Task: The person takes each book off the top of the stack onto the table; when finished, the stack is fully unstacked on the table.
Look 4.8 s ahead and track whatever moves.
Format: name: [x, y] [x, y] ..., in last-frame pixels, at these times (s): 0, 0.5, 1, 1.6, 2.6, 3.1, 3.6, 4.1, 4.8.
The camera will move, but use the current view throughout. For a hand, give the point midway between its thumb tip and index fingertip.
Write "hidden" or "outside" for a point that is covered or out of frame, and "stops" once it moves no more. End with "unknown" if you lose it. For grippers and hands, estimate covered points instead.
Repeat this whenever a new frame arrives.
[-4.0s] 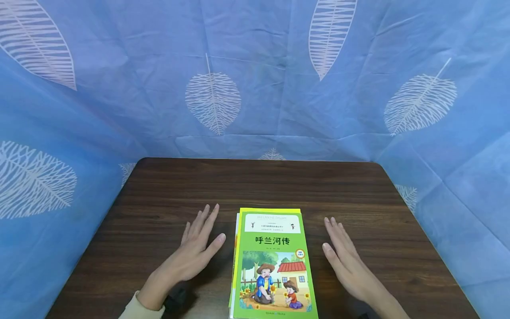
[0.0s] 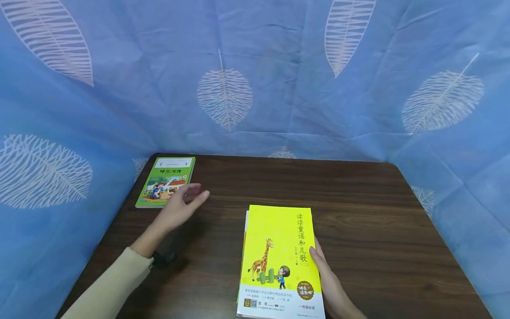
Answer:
yellow book with giraffe: [280, 260] [280, 259] [264, 254] [216, 187] [218, 183] stops
green book with old man and girl (汤姆叔叔的小屋): hidden hidden [293, 264] [293, 264] [293, 264] [283, 264] [262, 258] [262, 194] [271, 180]
left hand: [208, 188] [254, 248] [249, 254] [201, 190] [208, 181] [256, 245] [242, 249] [246, 196] [262, 182]

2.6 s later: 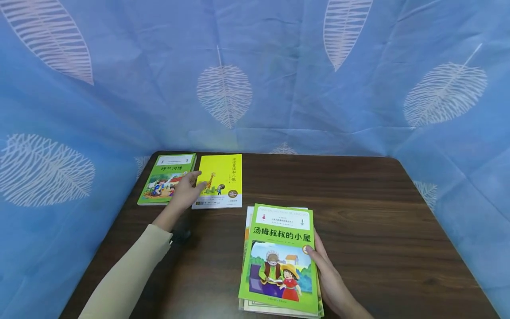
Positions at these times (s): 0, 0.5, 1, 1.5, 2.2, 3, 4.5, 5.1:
green book with old man and girl (汤姆叔叔的小屋): [280, 257] [280, 258] [258, 251] [260, 190] [271, 177] stops
cream and green comic book (菜根谭): hidden hidden [287, 266] [287, 266] [287, 266] [287, 266] [299, 259] [323, 183]
left hand: [209, 178] [258, 241] [244, 244] [247, 193] [263, 178] [251, 205] [259, 235] [255, 236]
right hand: [313, 234] [314, 234] [315, 233] [314, 233] [316, 236] [313, 235] [329, 258] [353, 183]

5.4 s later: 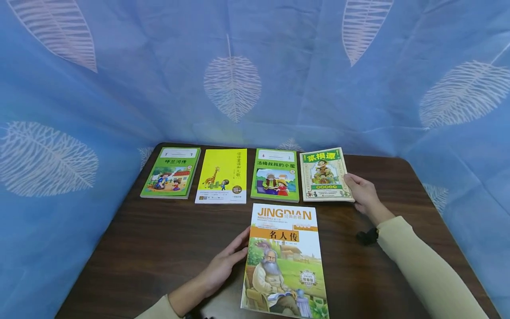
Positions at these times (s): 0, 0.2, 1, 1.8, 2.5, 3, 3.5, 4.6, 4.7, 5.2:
white and orange JINGDIAN book (名人传): [284, 259] [284, 259] [284, 259] [306, 257] [391, 190] [384, 182] [378, 186] stops
pink book with two children (我有大梦想): hidden hidden hidden [284, 258] [284, 258] [284, 258] [284, 258] [271, 258] [265, 257] [203, 247]
left hand: [256, 236] [257, 236] [257, 235] [259, 236] [259, 237] [263, 240] [265, 241] [252, 245] [246, 245] [187, 235]
right hand: [351, 174] [348, 174] [331, 231] [332, 259] [426, 198] [415, 185] [414, 190] [316, 252] stops

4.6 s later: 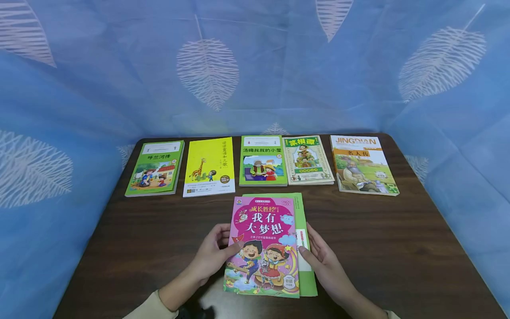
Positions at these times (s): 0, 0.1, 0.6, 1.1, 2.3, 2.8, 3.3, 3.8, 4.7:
pink book with two children (我有大梦想): [263, 245] [257, 244] [195, 240] [146, 243] [131, 245] stops
light green book with white band (童年): [303, 244] [303, 244] [303, 244] [303, 244] [303, 244] [274, 244] [262, 248] [217, 247] [203, 241]
yellow book with sailing ship: hidden hidden hidden hidden hidden hidden [284, 264] [284, 264] [275, 248]
left hand: [244, 234] [238, 234] [178, 231] [128, 234] [228, 227] [256, 234] [239, 236] [197, 233] [196, 230]

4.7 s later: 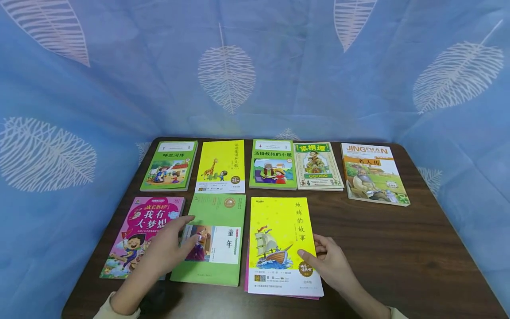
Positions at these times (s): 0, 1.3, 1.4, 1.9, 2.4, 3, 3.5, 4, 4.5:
yellow book with sailing ship: [282, 245] [344, 235] [352, 232] [362, 247] stops
magenta fairy tale book (世界金质民间童话): hidden [282, 247] [282, 247] [282, 247] [282, 247] [285, 246] [354, 241] [399, 245] [441, 248]
left hand: [205, 227] [265, 236] [266, 236] [267, 238] [267, 238] [269, 237] [271, 247] stops
right hand: [311, 245] [374, 230] [382, 230] [394, 249] [341, 242] [315, 246] [394, 236] unknown

